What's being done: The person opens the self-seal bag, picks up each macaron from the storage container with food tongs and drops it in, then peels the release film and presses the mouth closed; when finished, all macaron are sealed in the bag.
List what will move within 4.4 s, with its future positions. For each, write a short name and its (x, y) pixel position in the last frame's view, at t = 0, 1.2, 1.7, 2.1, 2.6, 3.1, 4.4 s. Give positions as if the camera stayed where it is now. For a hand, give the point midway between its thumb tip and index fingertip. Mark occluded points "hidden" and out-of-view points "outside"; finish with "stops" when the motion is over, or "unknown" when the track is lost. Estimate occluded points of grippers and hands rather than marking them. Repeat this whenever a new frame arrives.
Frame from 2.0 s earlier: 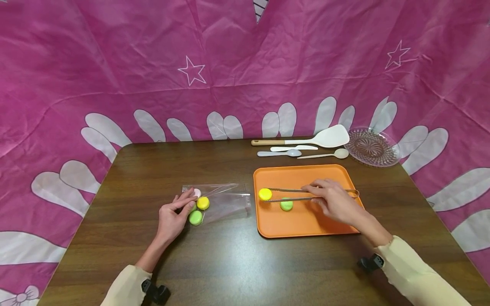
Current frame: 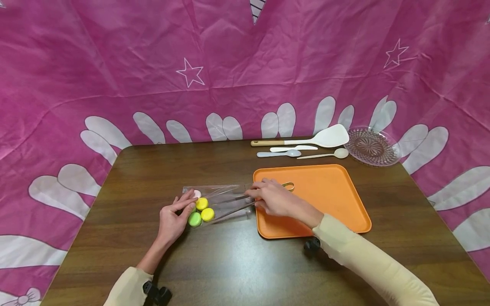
metal food tongs: (251, 199) (335, 205) (334, 208) (333, 208) (329, 206) (305, 201) (252, 197)
green macaron: (285, 205) (285, 205) (285, 205) (286, 204) (282, 204) (259, 199) (211, 194)
right hand: (248, 200) (329, 206) (328, 208) (326, 209) (322, 207) (299, 202) (245, 198)

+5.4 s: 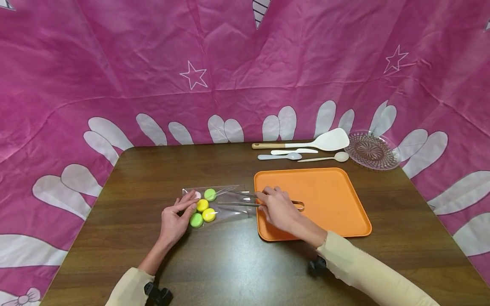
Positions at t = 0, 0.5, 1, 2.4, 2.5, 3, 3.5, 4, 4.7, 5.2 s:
metal food tongs: (260, 201) (301, 200) (363, 205) (387, 216) (391, 222) stops
right hand: (255, 202) (293, 200) (356, 203) (377, 211) (348, 211) (233, 220) (233, 212) stops

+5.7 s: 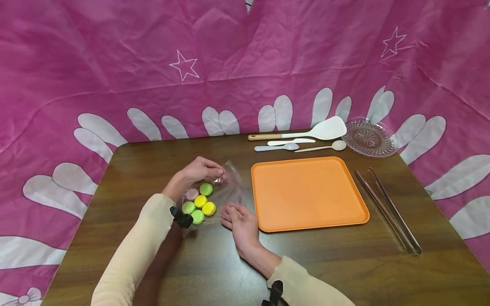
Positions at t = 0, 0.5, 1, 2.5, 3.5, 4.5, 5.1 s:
yellow macaron: (209, 208) (227, 201) (252, 197) (285, 248) hidden hidden hidden
green macaron: (206, 189) (204, 196) (220, 203) (253, 252) stops
clear self-seal bag: (214, 199) (220, 190) (236, 188) (270, 236) (264, 237) stops
thin release film strip: hidden hidden (232, 159) (268, 213) hidden hidden (265, 213)
left hand: (221, 173) (199, 167) (202, 172) (237, 232) (240, 227) (249, 232) (251, 232)
right hand: (225, 206) (239, 189) (263, 170) (301, 225) (239, 225) (247, 228) (262, 217)

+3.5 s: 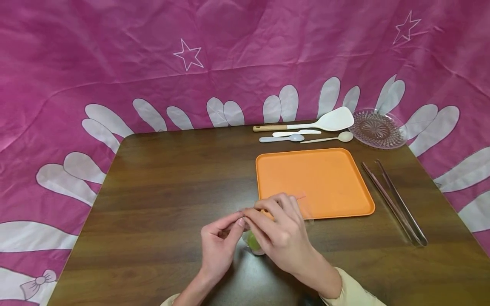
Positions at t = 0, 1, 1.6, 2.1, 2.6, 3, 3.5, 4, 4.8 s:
thin release film strip: hidden hidden (268, 204) (279, 202) (302, 192) (322, 185) (362, 182) (385, 201) (398, 193)
left hand: (243, 217) (252, 223) (254, 222) (246, 217) (238, 211) (238, 209) (239, 210) stops
right hand: (242, 215) (250, 219) (265, 208) (296, 184) (334, 170) (361, 162) (397, 161) (411, 177) (430, 175)

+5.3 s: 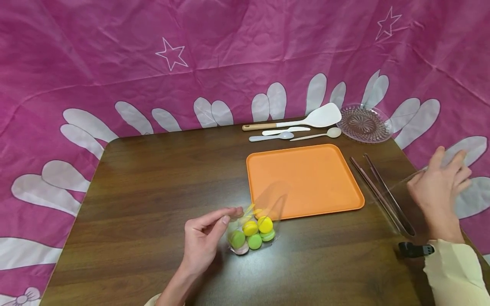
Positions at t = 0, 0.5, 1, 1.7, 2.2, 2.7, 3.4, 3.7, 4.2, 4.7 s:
green macaron: (237, 239) (236, 239) (238, 240) (237, 240) (238, 240) (237, 239) (241, 229) stops
thin release film strip: (398, 184) (389, 190) (395, 176) (400, 190) stops
left hand: (230, 215) (231, 215) (232, 215) (232, 215) (233, 215) (227, 214) (223, 207) (225, 210) (224, 208) (220, 208)
right hand: (433, 157) (411, 169) (419, 157) (428, 152) (319, 182) (274, 198) (283, 200) (284, 199) (284, 197) (285, 195)

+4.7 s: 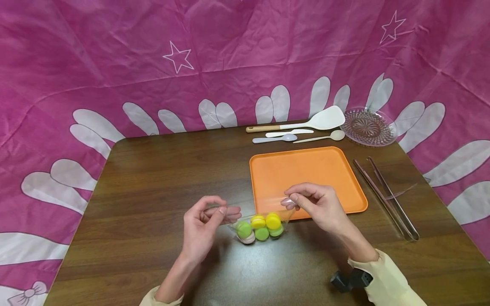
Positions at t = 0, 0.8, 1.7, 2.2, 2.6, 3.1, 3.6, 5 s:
left hand: (223, 207) (223, 212) (224, 211) (224, 211) (224, 212) (223, 214) (230, 217) (247, 218)
right hand: (287, 196) (290, 202) (292, 204) (292, 204) (292, 203) (291, 203) (288, 206) (267, 215)

